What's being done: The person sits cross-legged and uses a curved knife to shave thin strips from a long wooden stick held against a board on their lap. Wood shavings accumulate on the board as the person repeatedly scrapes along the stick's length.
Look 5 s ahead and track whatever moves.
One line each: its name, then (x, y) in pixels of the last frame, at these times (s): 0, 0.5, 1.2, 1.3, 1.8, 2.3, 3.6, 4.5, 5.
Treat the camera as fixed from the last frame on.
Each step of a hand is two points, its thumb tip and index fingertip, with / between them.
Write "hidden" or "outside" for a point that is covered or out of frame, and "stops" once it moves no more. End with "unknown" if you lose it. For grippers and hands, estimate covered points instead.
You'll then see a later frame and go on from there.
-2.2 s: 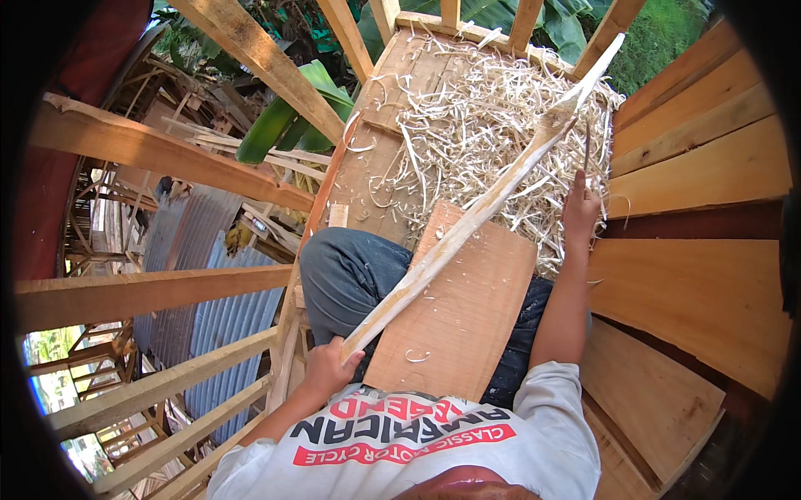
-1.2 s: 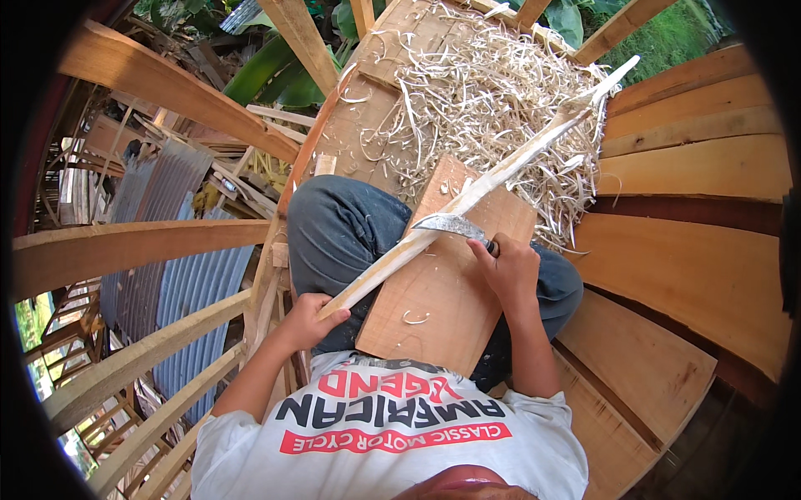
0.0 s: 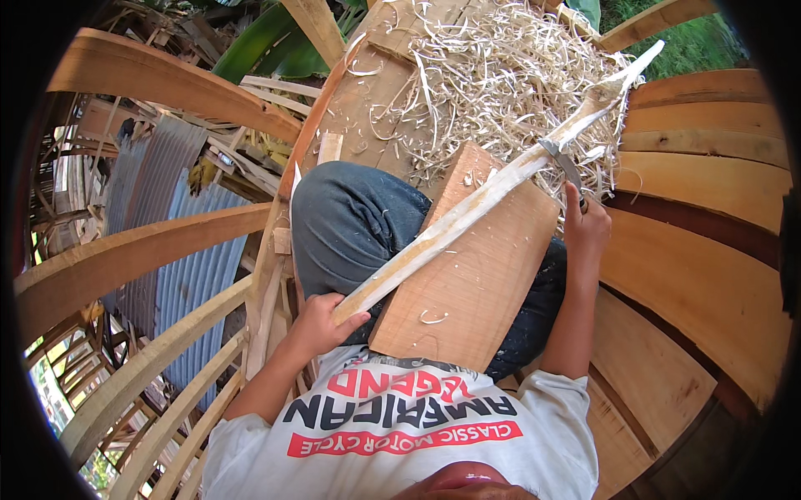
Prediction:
long pale wooden stick: (497, 187) (491, 172) (496, 180) (496, 180) (505, 175) (501, 177) (492, 162) (490, 151) (487, 146)
curved knife: (567, 167) (525, 182) (480, 215) (537, 175) (569, 158) (570, 148) (590, 133) (531, 152) (587, 87)
left hand: (366, 317)/(351, 311) (371, 316)/(353, 310) (368, 314)/(351, 309) (368, 314)/(352, 309) (366, 316)/(350, 312) (364, 315)/(348, 310) (352, 312)/(332, 313) (365, 306)/(336, 314) (367, 303)/(340, 315)
right hand: (564, 188)/(575, 214) (526, 202)/(552, 224) (501, 214)/(528, 228) (520, 205)/(544, 223) (552, 186)/(563, 211) (558, 170)/(571, 192) (576, 150)/(572, 172) (540, 170)/(559, 191) (594, 105)/(602, 139)

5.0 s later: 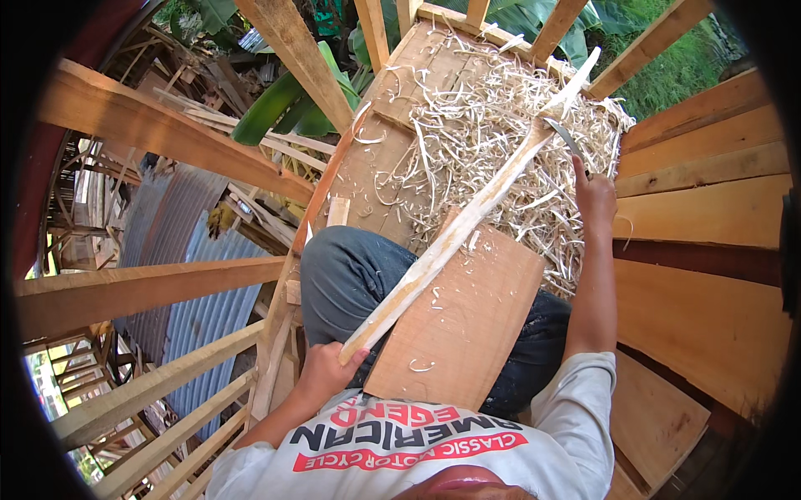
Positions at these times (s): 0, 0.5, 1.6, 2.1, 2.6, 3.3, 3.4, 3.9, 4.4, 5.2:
long pale wooden stick: (476, 210) (477, 222) (480, 225) (495, 232) (483, 219) (485, 221) (484, 223) (476, 226) (506, 230) (487, 219)
curved knife: (569, 141) (513, 218) (506, 219) (600, 164) (590, 228) (555, 228) (531, 237) (537, 193) (618, 169) (529, 266)
left hand: (366, 353)/(342, 362) (366, 357)/(343, 368) (372, 360)/(345, 369) (373, 368)/(348, 369) (367, 366)/(348, 372) (337, 372)/(330, 357) (337, 372)/(330, 359) (344, 371)/(336, 366) (354, 376)/(349, 372) (350, 376)/(341, 369)
right hand: (576, 159)/(588, 190) (519, 229)/(550, 245) (514, 230)/(546, 248) (600, 179)/(617, 204) (583, 237)/(577, 265) (552, 247)/(554, 257) (541, 256)/(544, 262) (554, 222)/(564, 226) (618, 196)/(625, 207) (533, 282)/(543, 292)

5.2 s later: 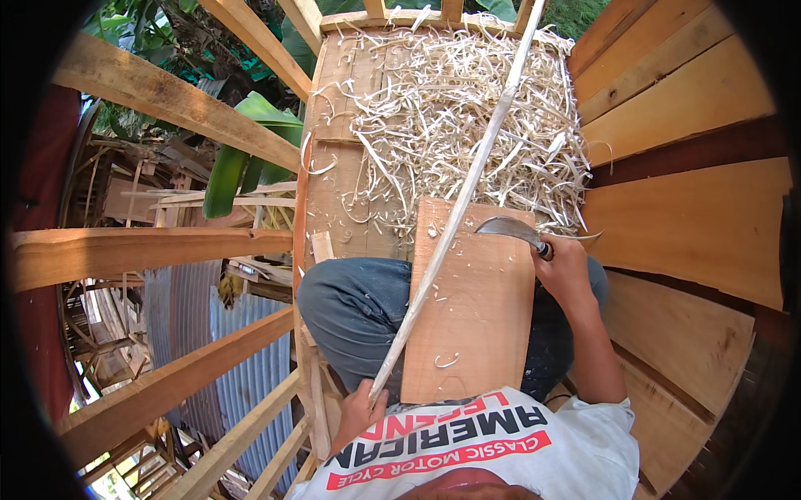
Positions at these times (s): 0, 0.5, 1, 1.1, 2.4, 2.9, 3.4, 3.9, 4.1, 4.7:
long pale wooden stick: (464, 197) (478, 213) (465, 209) (465, 204) (447, 182) (490, 185) (494, 185) (490, 183) (492, 186) (492, 195)
curved knife: (519, 230) (505, 250) (491, 223) (490, 215) (498, 113) (499, 215) (490, 235) (528, 188) (496, 241) (557, 165)
left hand: (387, 393)/(377, 389) (381, 393)/(363, 389) (385, 387)/(371, 386) (386, 387)/(372, 385) (391, 380)/(376, 380) (386, 387)/(366, 381) (379, 384)/(360, 378) stops
right hand: (528, 244)/(543, 251) (523, 265)/(534, 269) (521, 231)/(528, 231) (517, 223)/(524, 223) (521, 134)/(536, 136) (533, 244)/(530, 244) (543, 233)/(536, 234) (550, 247)/(539, 242) (540, 250)/(530, 246) (539, 241)/(529, 235)

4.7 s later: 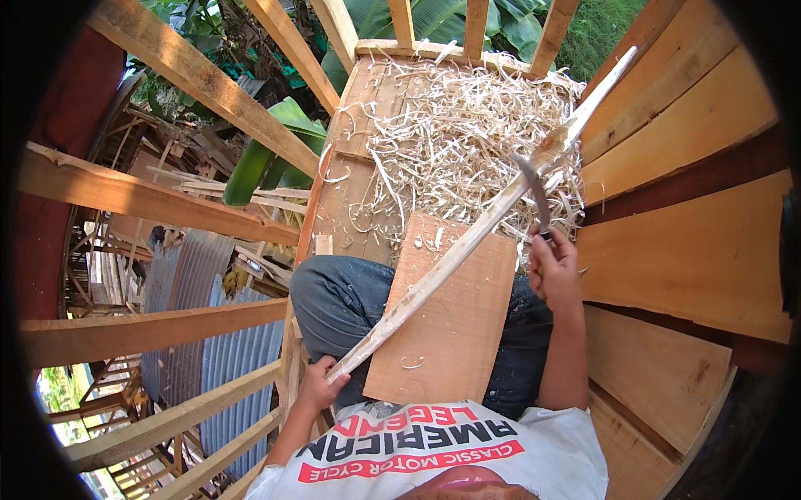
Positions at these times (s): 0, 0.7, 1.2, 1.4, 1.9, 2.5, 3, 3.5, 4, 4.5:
long pale wooden stick: (486, 222) (498, 223) (492, 228) (490, 227) (487, 219) (483, 220) (489, 218) (489, 234) (480, 250) (451, 284)
curved knife: (538, 194) (497, 231) (499, 223) (509, 216) (521, 209) (520, 202) (559, 202) (560, 200) (540, 203) (542, 202)
left hand: (351, 377)/(338, 372) (350, 381)/(335, 373) (351, 380)/(335, 373) (352, 380)/(336, 374) (350, 378)/(335, 374) (351, 378)/(334, 374) (350, 378)/(333, 374) (358, 390)/(335, 381) (368, 389)/(355, 342) (595, 431)/(624, 494)
right hand: (514, 263)/(507, 257) (534, 257)/(525, 252) (532, 247)/(522, 246) (539, 241)/(529, 238) (535, 244)/(525, 240) (535, 236)/(524, 233) (556, 236)/(548, 236) (508, 240)/(531, 234) (491, 239)/(513, 237) (499, 240)/(516, 237)

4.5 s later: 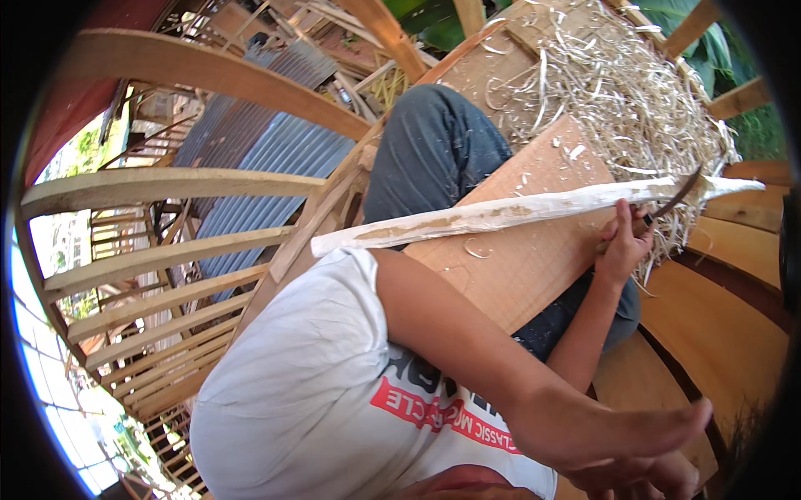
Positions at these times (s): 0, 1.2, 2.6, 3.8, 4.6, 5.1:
long pale wooden stick: (551, 205) (560, 181) (582, 191) (576, 167) (586, 169) (590, 165)
curved knife: (675, 200) (643, 211) (663, 178) (660, 148) (588, 173) (590, 170)
left hand: (707, 428)/outside (377, 256)/(354, 255) (395, 253)/(373, 245) (404, 252)/(383, 241) (399, 246)/(374, 239) (398, 245)/(373, 238)
right hand: (619, 200)/(634, 210) (609, 231)/(607, 243) (659, 192)/(666, 226) (656, 159)/(675, 206) (630, 175)/(639, 203) (624, 176)/(633, 193)

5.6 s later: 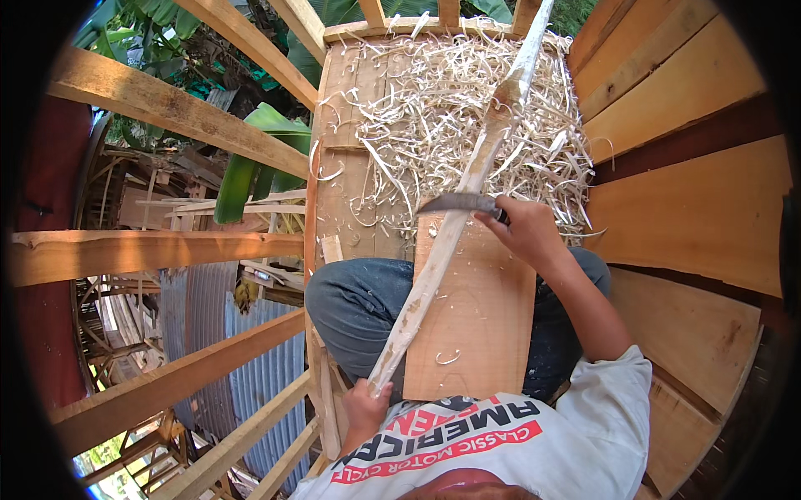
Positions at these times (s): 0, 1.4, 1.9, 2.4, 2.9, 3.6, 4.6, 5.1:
long pale wooden stick: (466, 196) (480, 181) (483, 179) (483, 182) (478, 180) (468, 181) (490, 177) (496, 181)
curved knife: (468, 201) (539, 156) (548, 162) (549, 168) (546, 168) (520, 163) (551, 159) (560, 171)
right hand: (492, 202)/(509, 204) (534, 218)/(529, 195) (545, 220)/(541, 197) (542, 219)/(550, 200) (537, 224)/(536, 207) (533, 211)/(526, 198) (549, 210)/(548, 196) (562, 215)/(547, 228)

